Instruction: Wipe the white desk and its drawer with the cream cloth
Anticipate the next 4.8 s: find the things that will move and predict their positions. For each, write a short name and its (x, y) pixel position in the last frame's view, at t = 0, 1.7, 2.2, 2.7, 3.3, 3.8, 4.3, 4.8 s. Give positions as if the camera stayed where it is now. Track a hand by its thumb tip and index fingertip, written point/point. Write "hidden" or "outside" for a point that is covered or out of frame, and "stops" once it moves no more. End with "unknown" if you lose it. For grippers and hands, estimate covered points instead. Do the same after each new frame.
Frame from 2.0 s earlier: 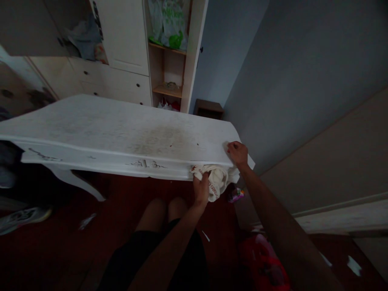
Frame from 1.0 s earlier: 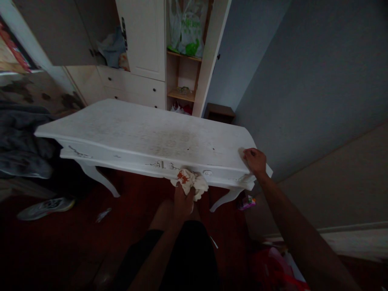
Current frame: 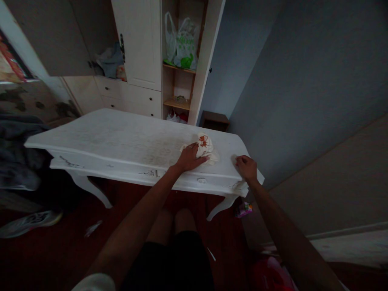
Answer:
cream cloth: (204, 148) (193, 151) stops
white desk drawer: (201, 181) (201, 181) (201, 181) (201, 181) (204, 181) (205, 194) (203, 206) (198, 223)
right hand: (238, 158)/(235, 161) (199, 146)/(198, 141) stops

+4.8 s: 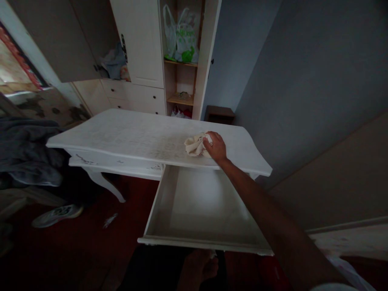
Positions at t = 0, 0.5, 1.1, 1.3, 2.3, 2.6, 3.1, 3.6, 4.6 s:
cream cloth: (196, 145) (196, 145) (198, 153) (202, 175) (178, 181) (174, 201) (179, 226) (222, 224) (187, 179)
left hand: (211, 251)/(210, 254) (205, 250)/(206, 246) (212, 252)/(214, 260) (209, 255)/(213, 258) (209, 257)/(213, 254) (210, 256)/(214, 253) (209, 254)/(212, 255) (210, 256)/(211, 257) (208, 256)/(211, 265)
right hand: (204, 138)/(204, 134) (204, 139)/(204, 134) (202, 163)/(204, 150) (210, 190)/(208, 175) (170, 185)/(172, 169) (172, 211)/(167, 193) (192, 245)/(176, 231) (235, 234)/(225, 220) (188, 180)/(192, 172)

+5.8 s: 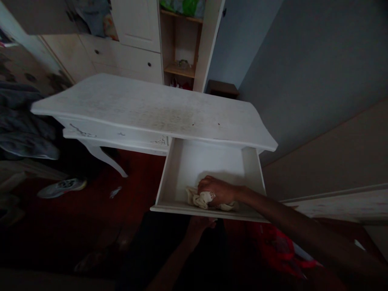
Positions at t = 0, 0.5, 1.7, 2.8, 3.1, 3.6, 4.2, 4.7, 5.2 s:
cream cloth: hidden (228, 194) (184, 158) (174, 195) (201, 190) (227, 195) (220, 186) (218, 183) (206, 169)
white desk drawer: (211, 180) (210, 179) (212, 179) (214, 182) (206, 179) (202, 181) (203, 183) (205, 182) (209, 182)

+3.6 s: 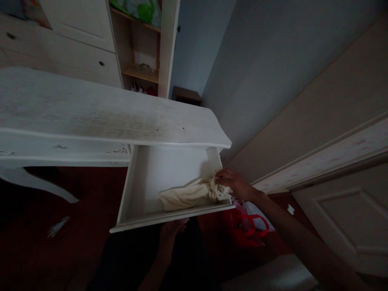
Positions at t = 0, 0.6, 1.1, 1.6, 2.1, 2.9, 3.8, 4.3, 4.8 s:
cream cloth: (197, 194) (191, 188) (188, 185) (175, 173) (167, 181) (203, 179) (193, 159) (164, 163) (152, 189)
white desk drawer: (173, 186) (173, 188) (176, 186) (180, 186) (182, 182) stops
right hand: (227, 188)/(214, 183) (201, 160)/(198, 158) (185, 161)/(186, 153) (141, 162)/(139, 153) (142, 204)/(135, 198) (207, 203)/(199, 198) (191, 161)/(197, 150) (162, 162)/(168, 152) (143, 190)/(140, 177)

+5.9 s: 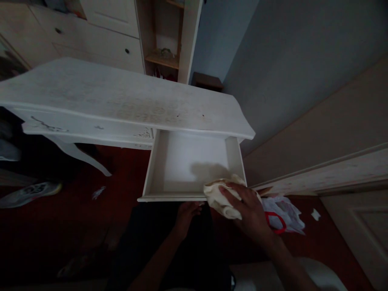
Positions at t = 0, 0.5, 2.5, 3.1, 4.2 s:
cream cloth: (226, 197) (248, 161) hidden (222, 115) (162, 141)
white desk drawer: (195, 167) (197, 168) (198, 141) stops
left hand: (198, 202)/(200, 203) (197, 201)/(202, 203) (197, 139)/(199, 147) (197, 135)/(199, 142) (148, 101)/(148, 110)
right hand: (229, 207)/(221, 188) (248, 166)/(253, 144) unknown

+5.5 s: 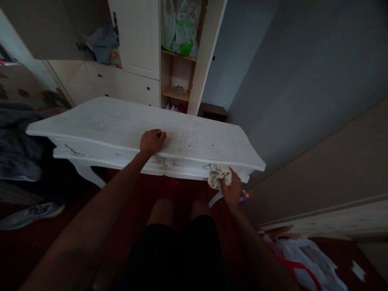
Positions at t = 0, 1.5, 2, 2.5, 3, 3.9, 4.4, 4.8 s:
cream cloth: (219, 177) (233, 144) (228, 146) (229, 146) (218, 142) (199, 139) stops
left hand: (164, 133)/(163, 139) (162, 133)/(162, 141) (166, 141)/(165, 145) (164, 152)/(167, 148) (162, 157)/(167, 150) (142, 213)/(148, 215) (167, 277)/outside (174, 237)/(175, 244)
right hand: (223, 178)/(228, 166) (239, 142)/(244, 139) (232, 144)/(234, 142) (234, 145)/(239, 140) (223, 139)/(227, 142) (238, 203)/(234, 203) (219, 182)/(217, 183) (214, 168)/(212, 172)

